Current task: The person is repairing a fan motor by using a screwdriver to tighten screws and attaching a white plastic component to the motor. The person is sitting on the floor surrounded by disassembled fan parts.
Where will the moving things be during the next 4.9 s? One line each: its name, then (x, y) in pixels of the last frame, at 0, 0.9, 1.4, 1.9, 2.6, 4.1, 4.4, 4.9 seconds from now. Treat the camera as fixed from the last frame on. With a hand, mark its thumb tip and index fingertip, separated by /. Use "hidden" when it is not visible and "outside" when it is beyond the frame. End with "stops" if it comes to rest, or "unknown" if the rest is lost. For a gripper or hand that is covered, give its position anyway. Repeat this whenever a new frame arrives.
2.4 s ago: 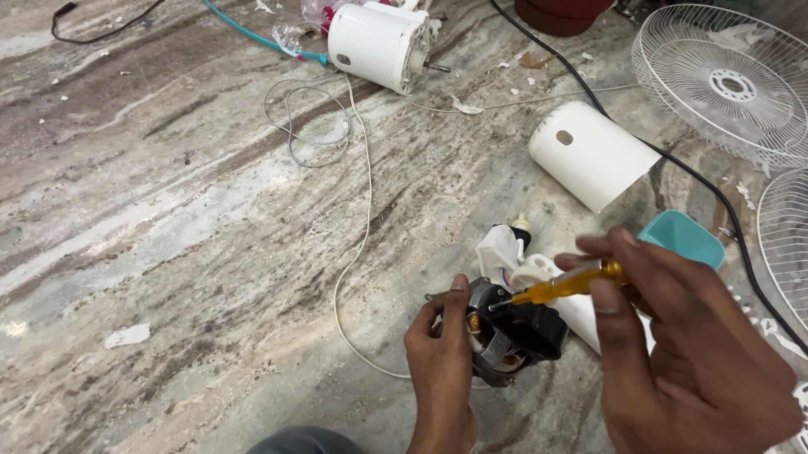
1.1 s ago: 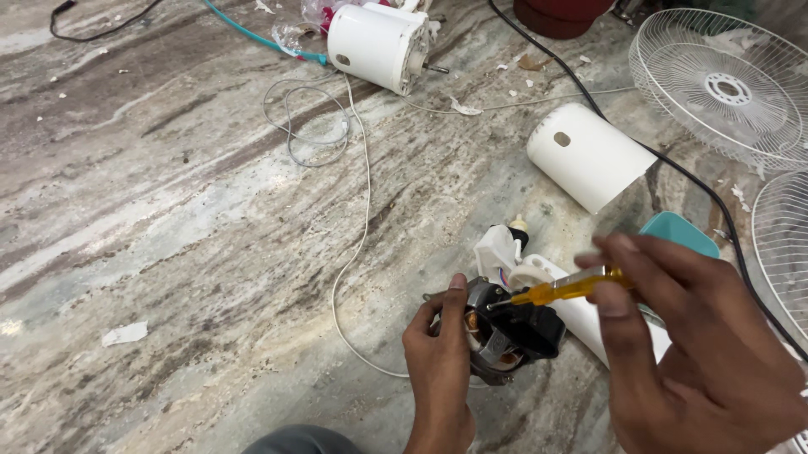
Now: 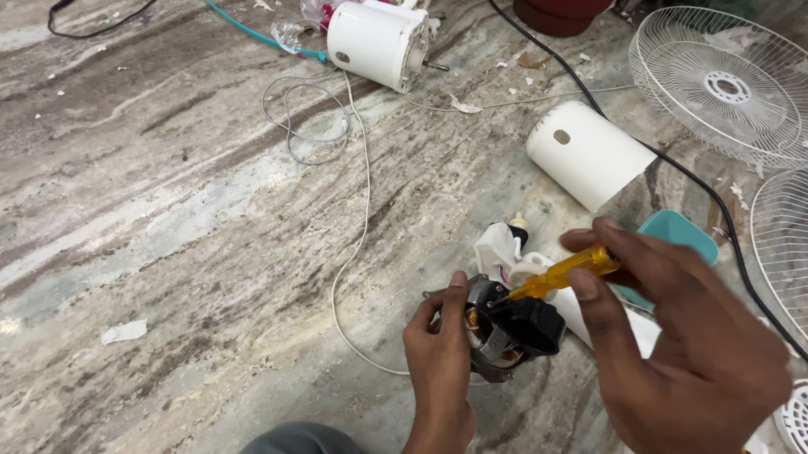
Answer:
yellow-handled screwdriver: (555, 276) (553, 275) (551, 282) (565, 279) (564, 281) (556, 283) (534, 298) (504, 303)
left hand: (456, 269)/(476, 302) (447, 269)/(466, 297) (449, 271)/(467, 298) (455, 274)/(471, 299) (456, 272)/(470, 298) (451, 274)/(463, 292) (454, 276)/(463, 295) (463, 291)/(464, 294)
right hand: (578, 272)/(598, 224) (574, 276)/(604, 246) (569, 273)/(611, 255) (569, 286)/(597, 230) (564, 292)/(594, 244) (550, 280)/(566, 259) (568, 322)/(566, 311) (576, 277)/(594, 303)

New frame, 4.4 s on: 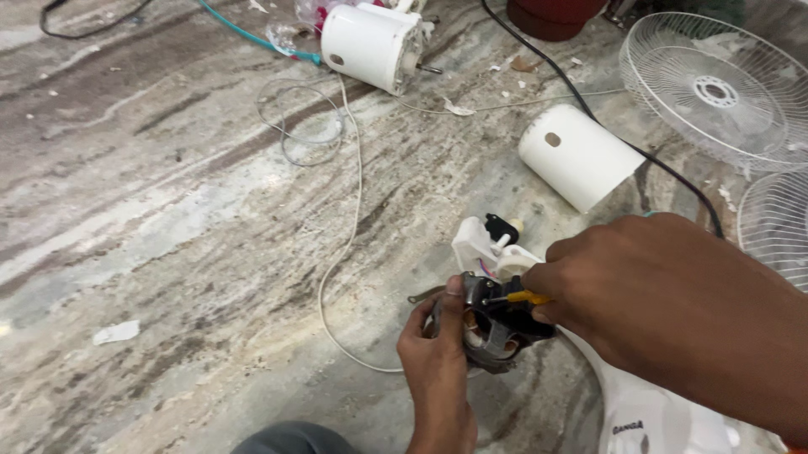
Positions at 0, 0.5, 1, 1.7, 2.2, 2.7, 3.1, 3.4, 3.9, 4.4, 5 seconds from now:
fan motor with black gearbox: (495, 322) (493, 328) (494, 332) (474, 321) (459, 315) (459, 310) (461, 314) (464, 322) (466, 333) (462, 349) (480, 360)
yellow-handled screwdriver: (530, 298) (500, 303) (514, 310) (607, 257) (626, 327) (693, 404) (713, 408) (705, 399) (678, 395) (591, 266) (650, 350)
white fan base with neck: (638, 404) (638, 404) (638, 404) (638, 404) (638, 404) (638, 404) (664, 397) (657, 405) (658, 412) (697, 439) (673, 411)
left hand: (451, 276)/(460, 296) (460, 291)/(461, 294) (465, 292)/(466, 298) (429, 289)/(450, 300) (404, 286)/(439, 298) (406, 295)/(441, 295) (404, 309)/(445, 296) (415, 316)/(449, 304) (416, 324)/(451, 315) (411, 340)/(443, 326) (438, 359)/(458, 322)
right hand: (563, 322)/(561, 311) (571, 276)/(588, 302) (536, 321)/(591, 330) (605, 281)/(609, 259) (624, 351)/(621, 339) (648, 436)/(708, 436) (666, 433)/(729, 435) (660, 429)/(716, 413) (660, 431)/(698, 405) (563, 249)/(562, 277) (616, 340)/(601, 362)

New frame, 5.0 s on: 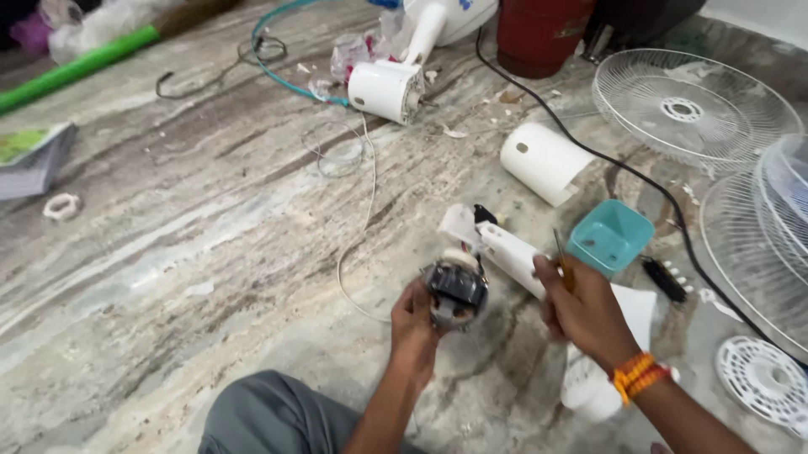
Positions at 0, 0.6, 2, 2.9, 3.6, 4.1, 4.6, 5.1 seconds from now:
fan motor with black gearbox: (454, 293) (472, 312) (477, 305) (466, 318) (477, 318) (452, 307) (436, 296) (429, 289)
yellow-handled screwdriver: (566, 269) (562, 319) (516, 279) (503, 312) (513, 304) (516, 320) (491, 318) (498, 345)
left hand: (420, 284)/(442, 272) (435, 294)/(452, 284) (454, 310)/(448, 311) (423, 309)/(454, 298) (500, 357)/(448, 278) (478, 339)/(431, 288) (458, 316)/(434, 292) (451, 306)/(429, 279)
right hand: (539, 261)/(538, 285) (533, 311)/(519, 310) (513, 287)/(498, 271) (491, 322)/(488, 296) (508, 320)/(501, 287) (515, 338)/(511, 318) (499, 326)/(505, 306) (456, 231)/(486, 217)

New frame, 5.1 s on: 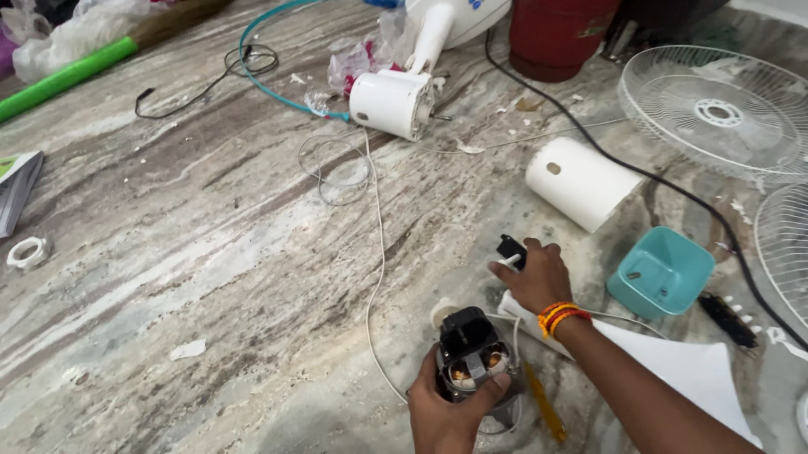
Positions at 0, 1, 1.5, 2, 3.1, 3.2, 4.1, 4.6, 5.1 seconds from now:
fan motor with black gearbox: (472, 353) (482, 369) (488, 382) (463, 378) stops
black gearbox cover with white shaft: (511, 252) (528, 400) (522, 408) (567, 376) (532, 417) stops
left hand: (503, 380)/(471, 336) (509, 398)/(456, 344) (514, 411)/(477, 356) (476, 395)/(438, 351) (473, 388)/(435, 341) (472, 389)/(439, 341) (476, 389)/(435, 341) (478, 388)/(435, 341) (478, 389)/(441, 339)
right hand: (492, 264)/(525, 245) outside/(530, 393) outside/(528, 399) (582, 439)/(582, 374) (539, 374)/(539, 364) (526, 370)/(528, 353) (562, 387)/(550, 372) (567, 407)/(553, 389) (562, 416)/(556, 388)

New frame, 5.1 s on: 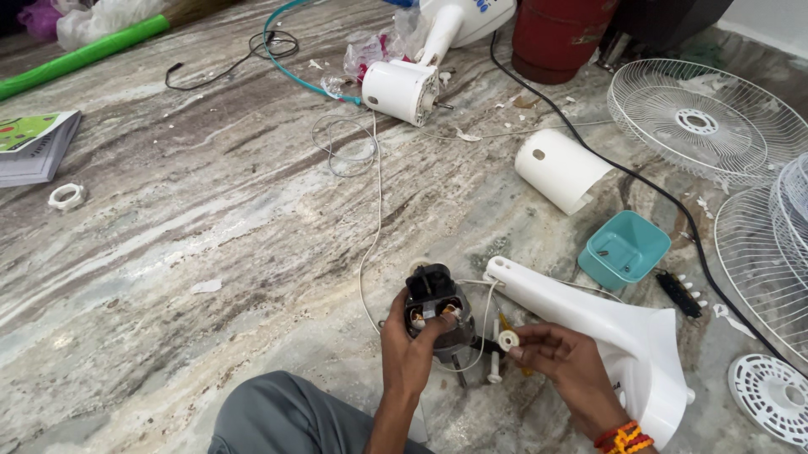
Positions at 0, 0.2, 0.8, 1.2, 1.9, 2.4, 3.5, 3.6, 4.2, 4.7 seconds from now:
fan motor with black gearbox: (436, 310) (441, 313) (456, 320) (454, 317) (433, 321) (435, 324) (442, 330) stops
small white plastic gear: (508, 340) (499, 310) (479, 282) (475, 283) (446, 282) (442, 274) (452, 288) (454, 287) (457, 288) (486, 287)
left hand: (448, 318)/(422, 284) (454, 324)/(423, 289) (471, 343)/(427, 293) (481, 344)/(420, 283) (447, 313)/(407, 283) (429, 309)/(414, 280) (452, 333)/(427, 277) (454, 331)/(427, 272) (457, 326)/(429, 274) (456, 323)/(428, 278)
right hand: (518, 354)/(516, 334) (512, 323)/(508, 304) (488, 292)/(476, 272) (485, 275)/(472, 272) (459, 287)/(447, 274) (455, 278)/(444, 263) (459, 300)/(447, 265) (462, 301)/(455, 255) (468, 297)/(473, 249) (481, 294)/(476, 274)

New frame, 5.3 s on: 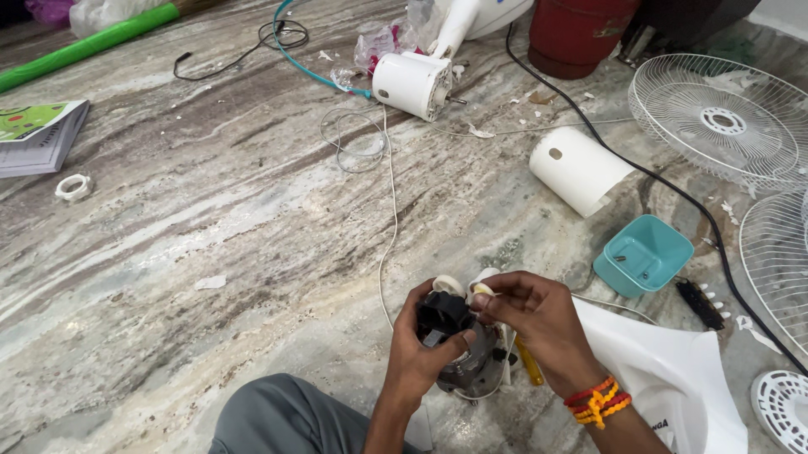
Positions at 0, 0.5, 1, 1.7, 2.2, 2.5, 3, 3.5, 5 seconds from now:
fan motor with black gearbox: (457, 339) (456, 340) (457, 338) (460, 338) (459, 339) (458, 339) (458, 338) (460, 341) (433, 332)
small white plastic gear: (482, 291) (477, 289) (472, 293) (471, 297) (487, 288) (480, 292) (476, 292) (472, 292) (534, 360)
left hand: (470, 335)/(442, 285) (472, 337)/(444, 287) (472, 335)/(445, 285) (474, 337)/(445, 285) (474, 337)/(444, 285) (474, 334)/(442, 284) (474, 332)/(442, 283) (474, 335)/(444, 288) (424, 299)/(412, 300)
right hand: (486, 299)/(483, 284) (493, 282)/(481, 277) (482, 300)/(478, 286) (488, 296)/(483, 271) (490, 303)/(485, 273) (494, 291)/(488, 271) (492, 286)/(483, 283) (479, 299)/(479, 292) (519, 363)/(522, 355)

